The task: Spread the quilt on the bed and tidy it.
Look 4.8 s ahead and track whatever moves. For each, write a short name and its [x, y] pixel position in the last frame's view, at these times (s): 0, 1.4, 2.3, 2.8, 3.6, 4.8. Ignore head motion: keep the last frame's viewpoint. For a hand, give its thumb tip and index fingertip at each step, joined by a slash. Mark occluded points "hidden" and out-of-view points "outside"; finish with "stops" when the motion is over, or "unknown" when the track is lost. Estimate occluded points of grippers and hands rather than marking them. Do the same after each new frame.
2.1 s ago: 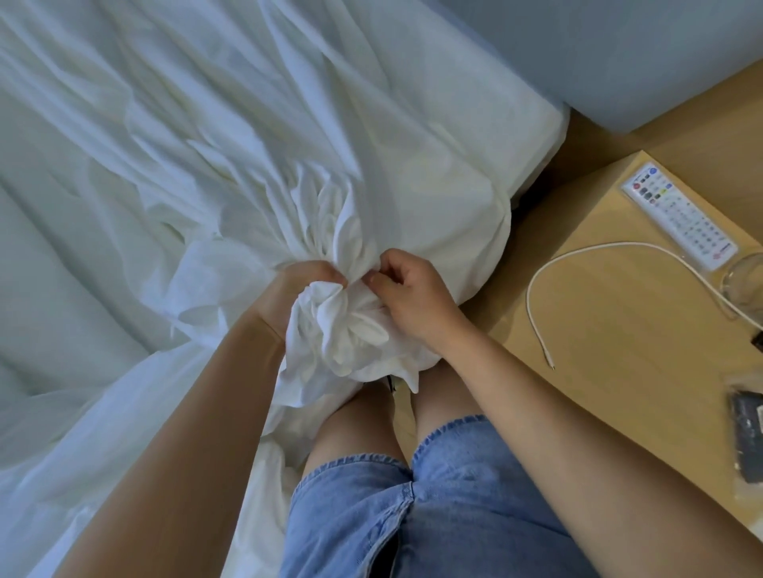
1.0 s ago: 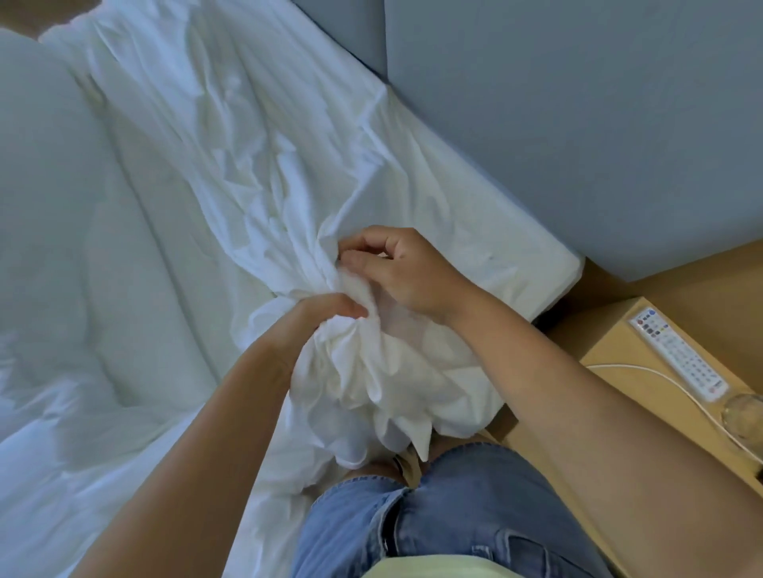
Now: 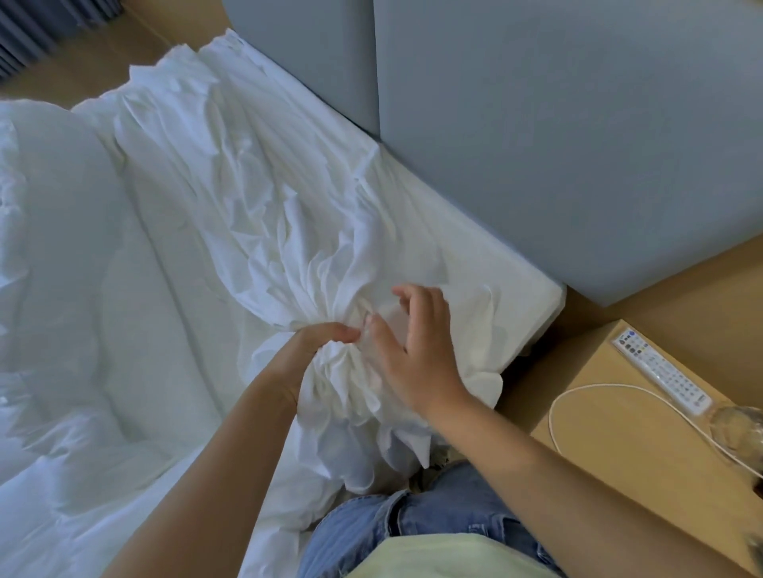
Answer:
white duvet cover sheet: [298, 256] [281, 246] [288, 258] [301, 272] [299, 270] [297, 252]
left hand: [367, 343]/[377, 341] [378, 319]/[381, 325] [305, 338]/[288, 314] [325, 359]/[338, 325] [359, 340]/[378, 327] [360, 320]/[346, 343]
right hand: [365, 317]/[385, 287] [320, 265]/[312, 269] [390, 256]/[399, 273] [462, 200]/[457, 207] [376, 302]/[374, 316] [380, 310]/[370, 310]

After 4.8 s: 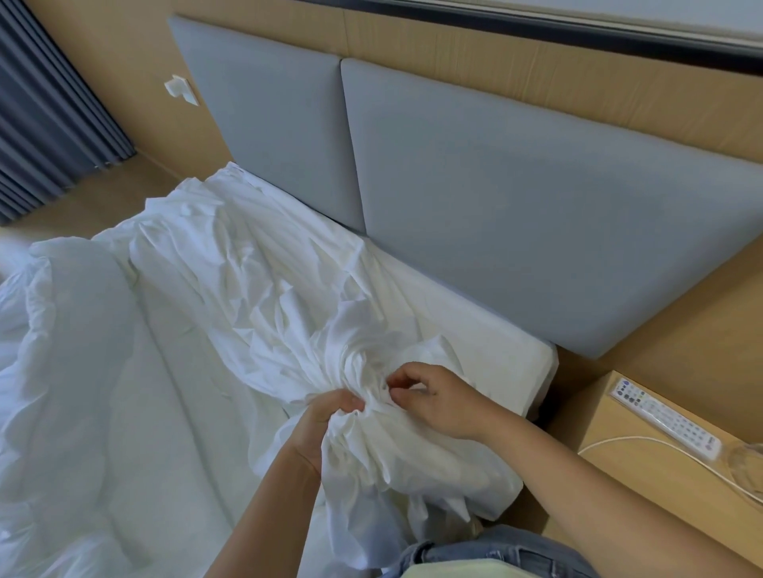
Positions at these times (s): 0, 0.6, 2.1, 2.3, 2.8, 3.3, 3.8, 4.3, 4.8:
left hand: [371, 400]/[364, 422] [381, 431]/[399, 411] [388, 392]/[401, 394] [377, 416]/[391, 409] [389, 412]/[400, 399] [373, 397]/[373, 402] [383, 394]/[390, 404] [395, 401]/[396, 402] [387, 399]/[389, 400]
right hand: [388, 389]/[379, 390] [352, 352]/[348, 360] [360, 386]/[369, 383] [359, 392]/[364, 325] [393, 356]/[388, 326] [406, 345]/[403, 334] [371, 397]/[374, 394] [419, 381]/[418, 376] [413, 394]/[443, 392]

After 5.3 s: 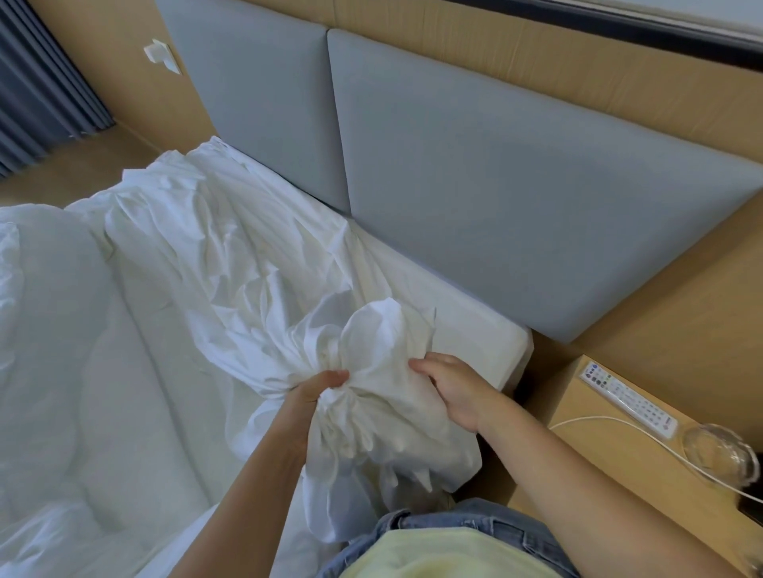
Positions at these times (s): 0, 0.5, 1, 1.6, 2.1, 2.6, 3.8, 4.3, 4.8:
white duvet cover sheet: [298, 322] [300, 324] [297, 326] [299, 325] [303, 327] [294, 322] [306, 304] [287, 314] [254, 346]
left hand: [356, 377]/[357, 380] [376, 373]/[379, 383] [378, 379]/[380, 380] [360, 371]/[359, 370] [382, 389]/[388, 391] [369, 375]/[386, 388] [402, 349]/[419, 358] unknown
right hand: [407, 362]/[395, 368] [371, 374]/[388, 383] [377, 356]/[372, 359] [456, 347]/[454, 348] [380, 383]/[401, 379] [353, 413]/[369, 410] [378, 352]/[385, 369] [316, 423]/[309, 411] [317, 432]/[306, 429]

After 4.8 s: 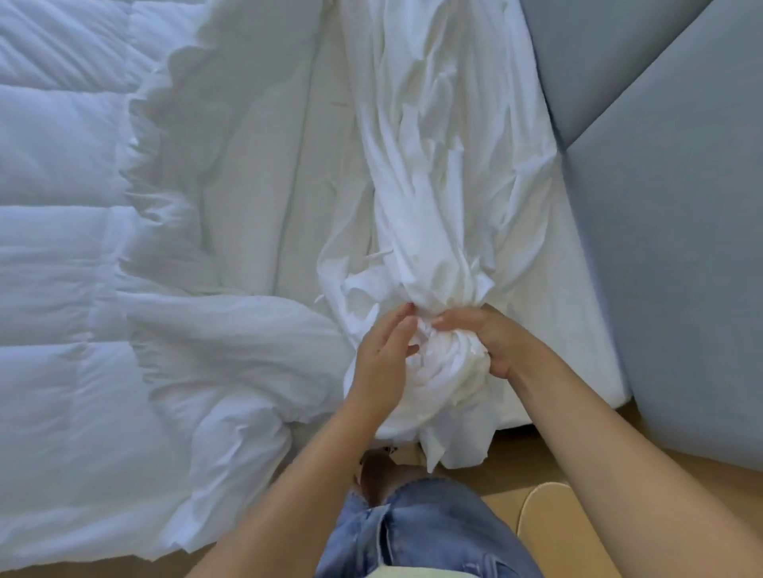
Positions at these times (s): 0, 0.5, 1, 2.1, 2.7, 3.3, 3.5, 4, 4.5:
white duvet cover sheet: [435, 209] [412, 256] [389, 277] [424, 272] [419, 276] [408, 280] [416, 282] [414, 282] [408, 288]
white padded quilt: [125, 310] [125, 310] [125, 310] [218, 302] [209, 328] [221, 334] [231, 331] [227, 330] [206, 337]
left hand: [412, 319]/[421, 305] [416, 349]/[440, 367] [320, 350]/[325, 329] [413, 355]/[418, 305] [386, 364]/[385, 371] [406, 349]/[400, 333] [404, 348]/[401, 330] [392, 340]/[380, 329] [379, 332]/[366, 323]
right hand: [427, 332]/[415, 319] [411, 366]/[409, 362] [376, 373]/[372, 357] [423, 363]/[421, 351] [403, 365]/[402, 351] [376, 370]/[372, 353] [418, 356]/[413, 351] [383, 342]/[393, 333] [395, 340]/[388, 352]

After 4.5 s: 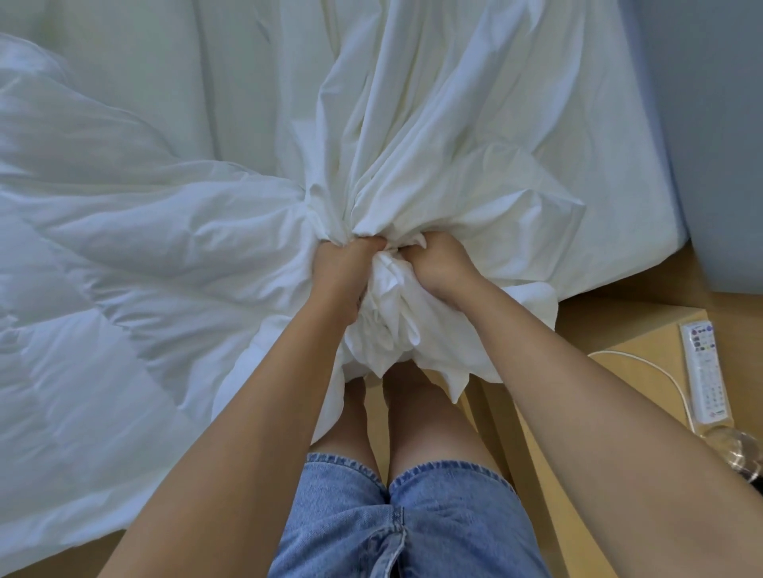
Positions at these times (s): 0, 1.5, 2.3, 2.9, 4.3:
white duvet cover sheet: [411, 161] [666, 214] [605, 246] [619, 241] [562, 295]
white padded quilt: [131, 304] [472, 234] [391, 267] [471, 223] [354, 329]
left hand: [386, 234]/[364, 226] [643, 318]/[614, 299] [515, 319]/[443, 271] [612, 220]/[580, 221] [525, 373]/[447, 347]
right hand: [407, 239]/[400, 255] [621, 300]/[611, 309] [667, 321]/[658, 314] [644, 359]/[632, 354] [574, 347]/[606, 338]

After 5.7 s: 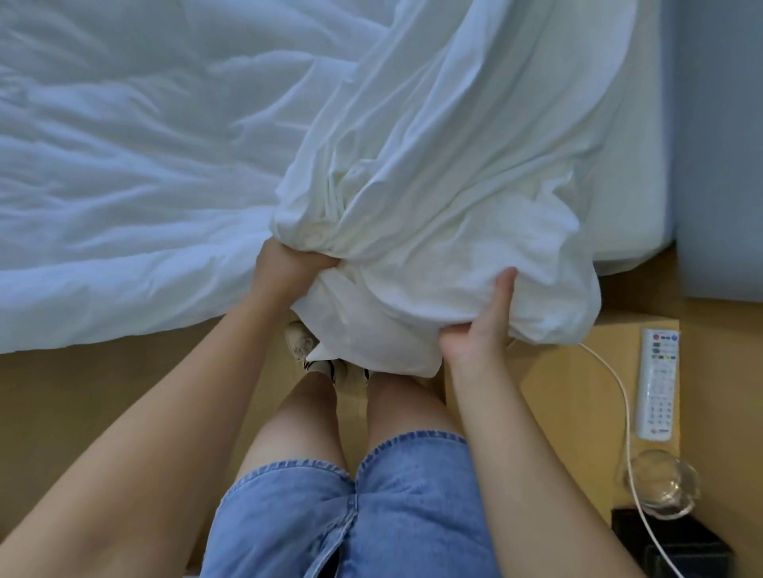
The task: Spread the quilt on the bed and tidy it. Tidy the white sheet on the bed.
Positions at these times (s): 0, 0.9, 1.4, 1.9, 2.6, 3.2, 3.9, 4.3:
white duvet cover sheet: [459, 179] [392, 168] [325, 168] [265, 160] [196, 174] hidden hidden hidden
white padded quilt: [149, 173] [96, 173] outside outside [107, 67] stops
left hand: [349, 250]/[315, 222] [239, 242]/[228, 243] [196, 274]/[181, 240] [129, 214]/[127, 214] [18, 365]/[13, 350] outside outside outside
right hand: [503, 260]/[479, 259] [498, 241]/[492, 220] [361, 270]/[348, 285] [304, 244]/[311, 237] [199, 282]/[197, 301] outside outside outside

